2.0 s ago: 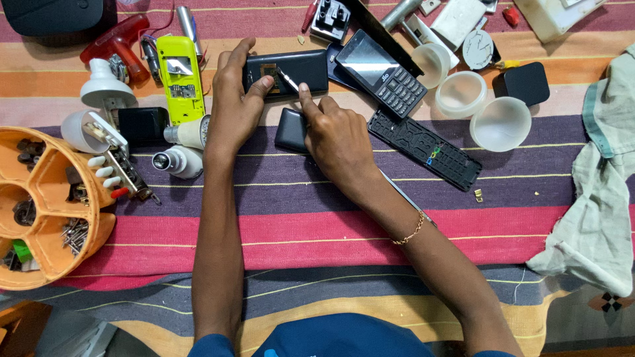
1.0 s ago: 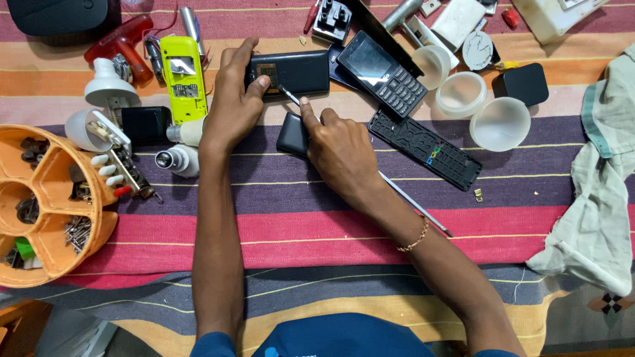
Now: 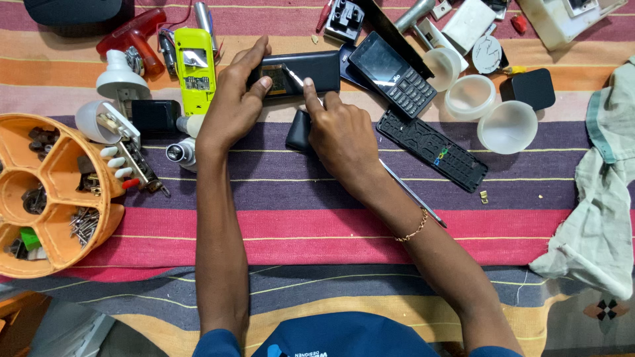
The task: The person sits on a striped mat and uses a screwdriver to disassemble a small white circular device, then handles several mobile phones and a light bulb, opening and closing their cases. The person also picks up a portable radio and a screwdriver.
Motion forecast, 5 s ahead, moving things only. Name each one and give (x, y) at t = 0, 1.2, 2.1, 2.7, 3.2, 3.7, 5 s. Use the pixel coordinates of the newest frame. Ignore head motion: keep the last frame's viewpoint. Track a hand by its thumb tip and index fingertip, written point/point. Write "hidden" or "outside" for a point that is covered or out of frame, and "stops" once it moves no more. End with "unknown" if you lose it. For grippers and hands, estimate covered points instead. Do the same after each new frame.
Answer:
black mobile phone: (299, 74) (314, 94) (317, 94) (328, 97) stops
piece of black tape: (275, 78) (296, 90) (284, 90) (310, 85) (327, 89) (322, 80) (327, 96)
long metal screwdriver: (365, 147) (389, 142) (388, 152) (404, 129) (403, 139) stops
left hand: (268, 81)/(263, 37) (305, 105)/(282, 57) (287, 93)/(291, 53) (310, 92)/(313, 77) (337, 100)/(328, 89) (309, 85)/(306, 76) (320, 96)/(323, 90)
right hand: (323, 119)/(309, 83) (341, 117)/(329, 83) (332, 134)/(314, 118) (331, 107)/(338, 79) (344, 101)/(347, 97) (355, 103)/(348, 78) (355, 115)/(350, 92)

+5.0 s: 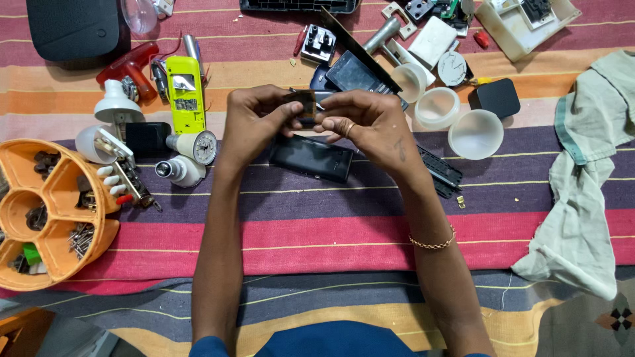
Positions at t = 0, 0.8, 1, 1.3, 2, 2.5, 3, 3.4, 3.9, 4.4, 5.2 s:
piece of black tape: (304, 105) (505, 56) (523, 35) (357, 56) (300, 91) (270, 90) (328, 107) (326, 124) (321, 125) (325, 118) (325, 115)
white light bulb dome: (476, 135) (463, 125) (439, 88) (329, 111) (299, 106) (269, 97) (314, 102) (325, 111) (329, 114) (331, 111) (324, 106)
left hand: (298, 105)/(301, 100) (468, 153)/(495, 126) (435, 121)/(435, 104) (320, 81)/(336, 98) (279, 73)/(300, 94) (237, 60)/(254, 67) (308, 94)/(316, 95) (329, 103)/(326, 97) (303, 86)/(323, 100) (312, 87)/(327, 99) (321, 92)/(323, 96)
right hand: (328, 121)/(324, 100) (511, 63)/(518, 49) (526, 66)/(542, 46) (376, 101)/(374, 83) (330, 144)/(299, 92) (309, 141)/(295, 124) (311, 123)/(326, 81) (327, 114)/(326, 93) (331, 112)/(326, 98) (331, 111)/(328, 88) (321, 116)/(318, 78)

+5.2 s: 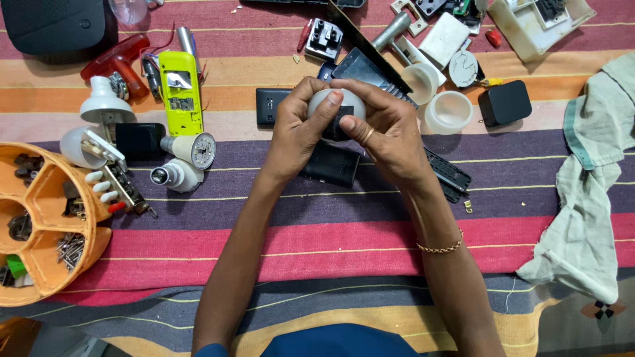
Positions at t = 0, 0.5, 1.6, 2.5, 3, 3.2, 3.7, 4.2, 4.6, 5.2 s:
piece of black tape: (340, 122) (336, 118) (332, 120) (346, 99) (356, 100) (359, 100) (369, 101) (353, 115) (336, 101) (333, 96)
white light bulb dome: (336, 110) (335, 107) (325, 108) (340, 78) (344, 86) (349, 87) (353, 90) (351, 97) (337, 87) (327, 76)
left hand: (336, 97)/(337, 100) (330, 90)/(335, 98) (327, 95)/(324, 94) (328, 110)/(320, 84) (348, 106)/(329, 89) (353, 106)/(333, 92) (345, 108)/(338, 87) (339, 107)/(336, 89) (323, 97)/(326, 74) (333, 98)/(316, 81)
right hand: (338, 124)/(333, 82) (338, 119)/(334, 80) (355, 122)/(346, 78) (351, 106)/(365, 74) (361, 97)/(366, 99) (363, 90)/(372, 95) (349, 104)/(365, 56) (381, 81)/(371, 68) (340, 111)/(354, 69) (345, 102)/(351, 101)

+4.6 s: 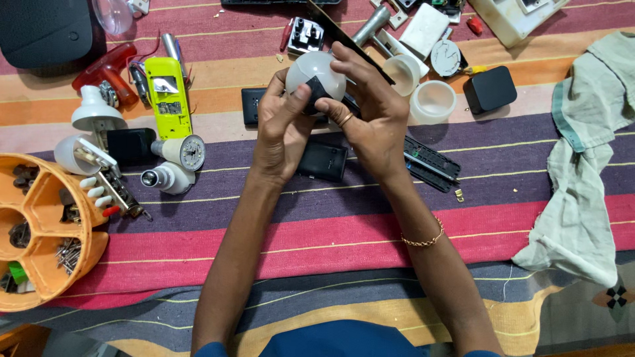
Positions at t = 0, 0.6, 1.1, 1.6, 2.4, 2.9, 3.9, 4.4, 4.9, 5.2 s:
piece of black tape: (316, 94) (314, 90) (327, 93) (333, 100) (320, 87) (335, 84) (324, 86) hidden hidden hidden
white light bulb dome: (316, 80) (296, 70) (312, 77) (331, 78) (318, 78) (319, 79) (309, 72) (195, 56) (182, 59) (176, 59)
black keypad phone: (345, 61) (345, 61) (345, 61) hidden hidden hidden hidden (348, 67) (356, 63) (353, 48)
left hand: (302, 90)/(306, 69) (313, 92)/(296, 76) (320, 95)/(305, 79) (323, 95)/(317, 79) (298, 79)/(307, 67) (314, 88)/(316, 72) (306, 91)/(294, 65) (225, 77)/(213, 58) (209, 82)/(206, 48) (218, 73)/(199, 44)
right hand: (319, 104)/(331, 61) (326, 95)/(332, 94) (343, 88)/(345, 90) (337, 87)/(348, 47) (329, 89)/(340, 41) (324, 97)/(343, 45) (371, 63)/(350, 50) (328, 101)/(337, 82) (350, 83)/(361, 63) (362, 49)/(375, 34)

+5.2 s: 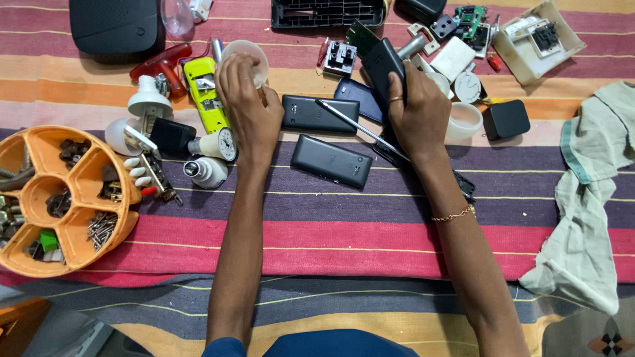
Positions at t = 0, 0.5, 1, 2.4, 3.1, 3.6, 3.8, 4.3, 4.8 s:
black mobile phone: (319, 115) (319, 115) (325, 119) (291, 98) stops
black keypad phone: (385, 74) (374, 87) (386, 82) stops
neon yellow phone: (206, 94) (206, 94) (206, 94) (205, 82) (171, 83) (197, 90) (254, 87) (314, 94) (322, 112)
dark blue phone back cover: (358, 100) (358, 100) (358, 100) (363, 89) (367, 90) (382, 82) (361, 82) (337, 97) (328, 103)
small wired circuit module with battery: hidden hidden hidden hidden (212, 77) (232, 86) (216, 77) stops
left hand: (260, 85)/(249, 58) (269, 82)/(271, 70) (299, 98)/(303, 88) (225, 83)/(184, 55) (165, 72)/(138, 50) (179, 76)/(161, 46) (218, 79)/(252, 53) (307, 88)/(322, 60) (328, 94)/(332, 74)
right hand: (393, 75)/(405, 65) (370, 111)/(382, 81) (364, 120)/(373, 104) (373, 103)/(377, 95) (376, 111)/(376, 85) (388, 99)/(391, 79) (377, 110)/(385, 84) (339, 127)/(352, 107) (334, 127)/(343, 102)

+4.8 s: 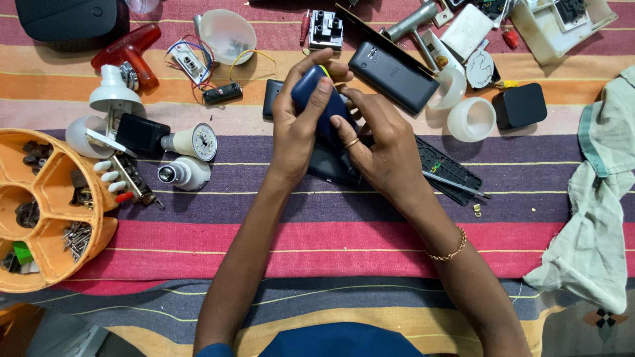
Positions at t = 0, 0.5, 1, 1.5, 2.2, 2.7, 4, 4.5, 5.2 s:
neon yellow phone: (317, 102) (323, 102) (339, 113) (337, 113) (345, 112) (352, 94) stops
dark blue phone back cover: (322, 104) (332, 106) (344, 111) (342, 116) (345, 113) (351, 100) (349, 91) (356, 94) (352, 97)
left hand: (324, 84)/(329, 57) (334, 89)/(329, 49) (347, 103)/(355, 69) (347, 104)/(353, 73) (341, 109)/(342, 93) (320, 97)/(315, 74) (316, 92)/(312, 65) (322, 104)/(318, 75) (316, 105)/(309, 82)
right hand: (332, 122)/(342, 92) (344, 118)/(345, 86) (353, 114)/(360, 86) (347, 123)/(349, 98) (345, 125)/(357, 106) (368, 114)/(381, 94) (369, 119)/(374, 83) (378, 109)/(398, 60) (382, 105)/(386, 79)

